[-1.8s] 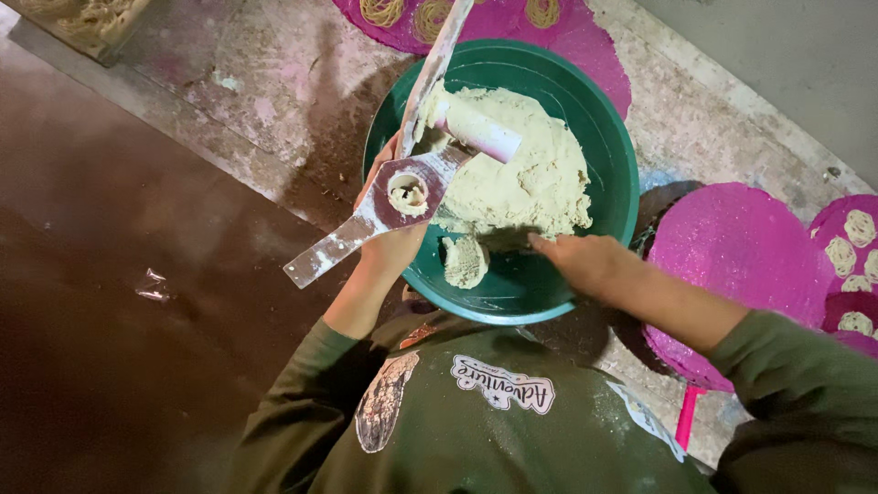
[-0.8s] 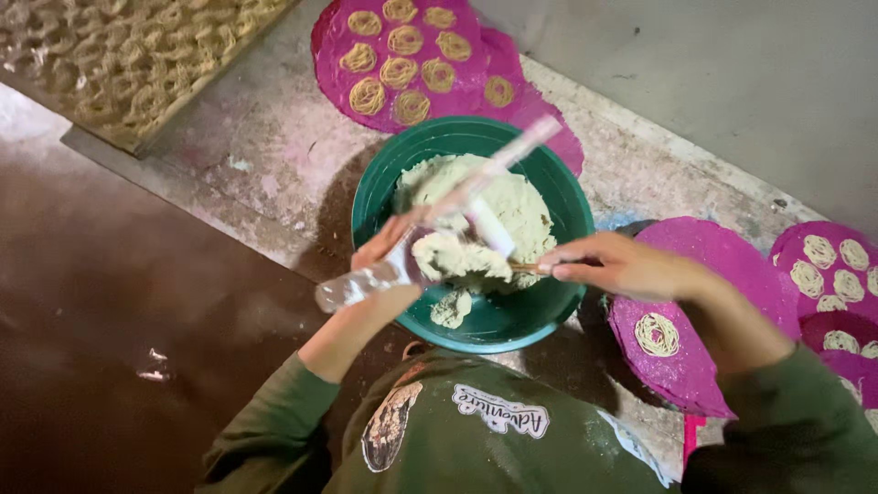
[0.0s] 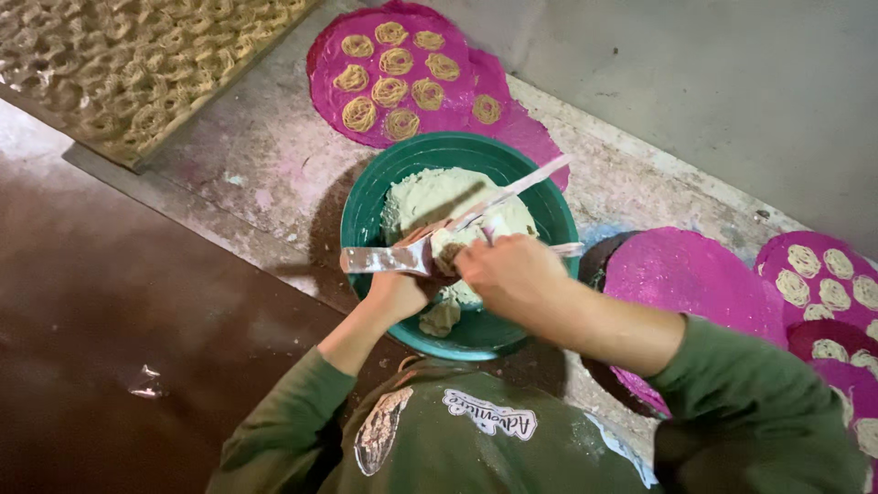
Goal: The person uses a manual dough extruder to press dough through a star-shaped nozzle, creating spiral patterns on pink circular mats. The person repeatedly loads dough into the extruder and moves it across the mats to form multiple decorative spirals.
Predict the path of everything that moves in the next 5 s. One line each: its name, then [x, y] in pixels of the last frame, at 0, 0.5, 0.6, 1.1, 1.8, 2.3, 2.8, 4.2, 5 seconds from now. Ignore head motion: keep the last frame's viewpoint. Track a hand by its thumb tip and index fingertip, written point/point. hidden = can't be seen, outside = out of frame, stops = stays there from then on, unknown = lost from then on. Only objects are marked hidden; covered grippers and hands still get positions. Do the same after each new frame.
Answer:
wooden dough extruder: [450, 247] [390, 196] [388, 196] [415, 228] [421, 246] [413, 248] [378, 221] [564, 334] [797, 399]
flat wooden stick: [514, 251] [448, 268] [471, 255] [495, 252] [480, 240] [468, 245] [444, 219] hidden [448, 307]
round pink mat: [690, 309] [690, 309] [690, 309] [690, 309] [690, 309] [690, 309] [690, 309] [690, 309] [679, 336]
left hand: [453, 269]/[451, 225] [408, 216]/[385, 172] [411, 226]/[392, 176] [415, 235]/[386, 189] [439, 269]/[430, 220] [424, 255]/[414, 207] [400, 233]/[382, 192] [553, 359]/[546, 328] [632, 292]/[616, 250]
right hand: [483, 271]/[476, 264] [468, 288]/[450, 255] [488, 275]/[466, 241] [507, 260]/[500, 262] [524, 246]/[513, 243] [523, 258]/[513, 246] [501, 246]/[484, 219] [641, 371]/[651, 317] outside/[750, 423]

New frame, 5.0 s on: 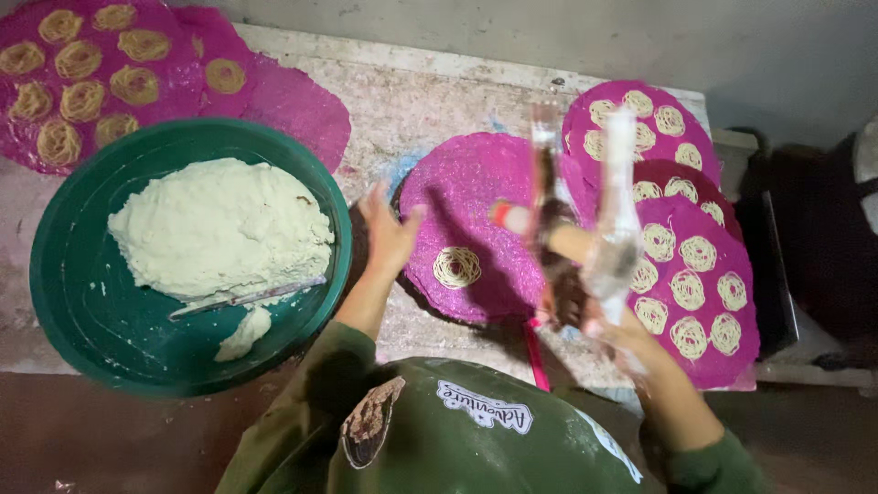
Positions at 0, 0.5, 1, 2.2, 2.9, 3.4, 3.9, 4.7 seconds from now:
wooden dough extruder: [579, 244] [560, 245] [502, 278] [491, 234] [504, 214] [486, 209] [466, 179] [468, 151]
left hand: [428, 203]/[392, 168] [426, 284]/[417, 258] [379, 185]/[453, 160] [403, 161]/[418, 161] [436, 212]/[443, 220] [371, 130]/[433, 104] [357, 124]/[380, 129] [373, 88]/[400, 83]
right hand: [588, 329]/[561, 280] [577, 315]/[565, 278] [566, 296]/[537, 329] [533, 254]/[532, 293] [541, 238]/[527, 248] [540, 214]/[523, 256] [502, 189]/[510, 224] [506, 168]/[509, 196]

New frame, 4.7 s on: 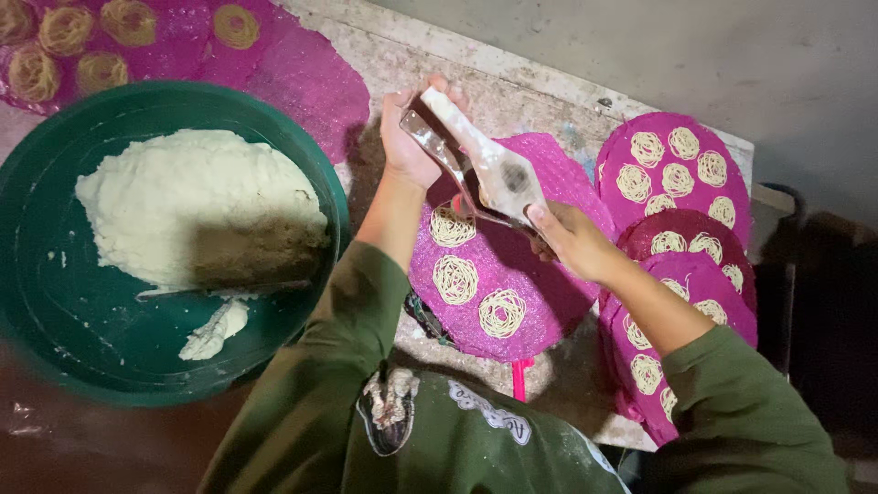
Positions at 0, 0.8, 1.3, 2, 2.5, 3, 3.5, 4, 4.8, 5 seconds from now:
wooden dough extruder: [497, 181] [532, 262] [536, 255] [567, 242] [569, 235] [582, 309] [595, 306] [602, 296] [640, 285] [625, 308]
left hand: [403, 89]/[435, 90] [450, 163]/[495, 157] [457, 153]/[472, 181] [489, 144]/[507, 166] [514, 208]/[518, 218] [533, 194]/[546, 220] [531, 197]/[539, 231] [536, 195]/[546, 221] [542, 274]/[545, 242] [552, 311]/[573, 279]
right hand: [535, 209]/[530, 234] [586, 274]/[561, 315] [567, 283]/[561, 312] [597, 273]/[591, 292] [596, 273]/[585, 274] [625, 337]/[609, 375] [627, 340]/[617, 346] [634, 331]/[626, 328] [653, 326]/[639, 338] [637, 375]/[636, 348]

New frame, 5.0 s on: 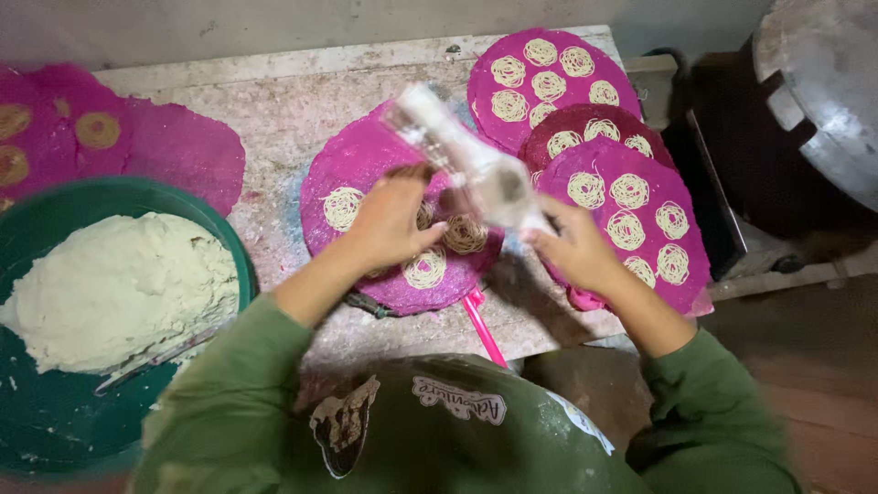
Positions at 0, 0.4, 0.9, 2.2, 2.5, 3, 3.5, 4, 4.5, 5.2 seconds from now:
wooden dough extruder: [487, 185] [303, 408] [43, 409] outside outside outside [54, 337] [38, 333] outside outside
flat wooden stick: [165, 357] [165, 357] hidden [202, 301] [213, 322] [174, 384] [49, 315] outside outside outside
left hand: [441, 222]/[443, 185] [318, 417]/[350, 397] [25, 431]/[59, 399] [35, 358]/outside [31, 364]/outside [30, 352]/outside [84, 346]/[21, 310] [67, 344]/[24, 312] [40, 350]/outside outside
right hand: [518, 235]/[520, 217] [386, 396]/[368, 317] [219, 326]/[197, 298] [240, 297]/[235, 293] [264, 320]/[251, 310] [217, 395]/[194, 368] [96, 298]/[95, 289] [24, 294]/[6, 301] outside [35, 353]/outside

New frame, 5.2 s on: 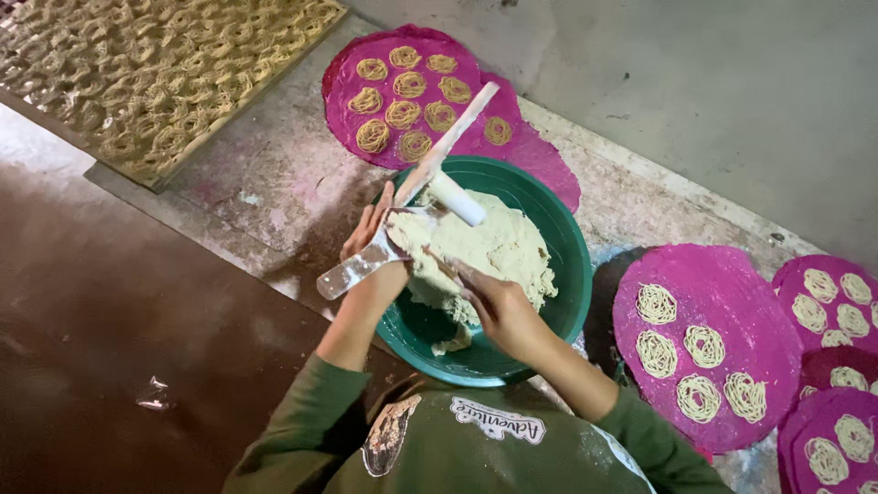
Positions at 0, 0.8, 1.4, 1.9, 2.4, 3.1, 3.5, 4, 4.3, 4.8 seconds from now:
wooden dough extruder: [409, 222] [465, 269] [438, 265] [411, 242] [418, 233] [529, 284] [529, 321] [560, 318] [759, 393] outside
flat wooden stick: [450, 272] [495, 272] [501, 266] [526, 257] [471, 247] [480, 268] stops
round pink mat: [707, 347] [707, 347] [707, 347] [707, 347] [707, 347] [707, 347] [707, 347] [707, 347] [709, 352] [688, 344]
left hand: [418, 242]/[401, 197] [463, 276]/[461, 225] [459, 291]/[450, 244] [432, 260]/[420, 221] [431, 253]/[417, 214] [489, 337]/[523, 311] [532, 344]/[529, 323] [556, 344]/[561, 306] [664, 312]/[659, 276] [606, 321]/[606, 309]
right hand: [462, 293]/[450, 259] [512, 289]/[507, 286] [532, 274]/[530, 262] [531, 274]/[514, 257] [487, 275]/[473, 252] [614, 243]/[563, 191] [607, 354]/[591, 293] [644, 400]/[582, 343] outside/[738, 429] outside

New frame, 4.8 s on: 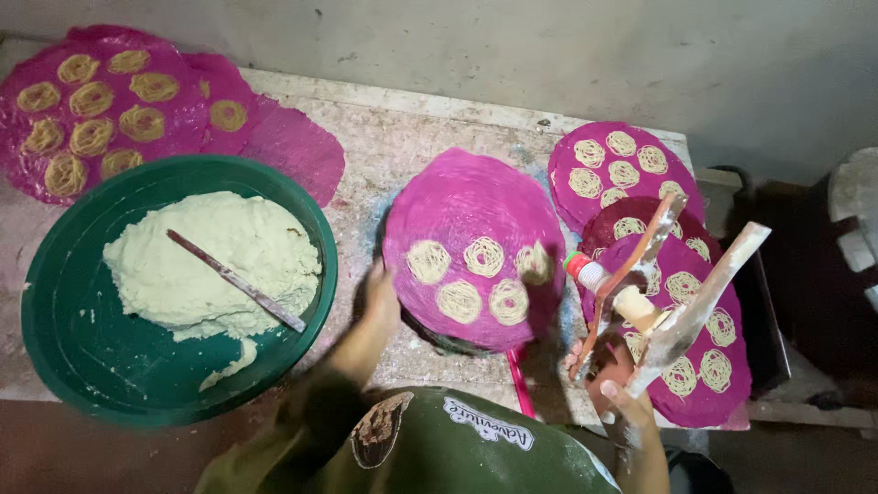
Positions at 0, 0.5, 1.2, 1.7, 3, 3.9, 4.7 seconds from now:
wooden dough extruder: [638, 306] [601, 301] [576, 308] [494, 294] [477, 239] [583, 292] [625, 343]
left hand: [393, 260]/[397, 248] [407, 268]/[392, 249] [404, 316]/[365, 282] [415, 219]/[453, 184] [390, 161]/[414, 163] [485, 336]/[501, 321] [481, 343]/[487, 332]
right hand: [604, 382]/[599, 358] [570, 384]/[564, 332] [565, 384]/[559, 337] [563, 318]/[527, 346] [518, 260]/[517, 287] [619, 350]/[583, 350] [642, 400]/[605, 371]

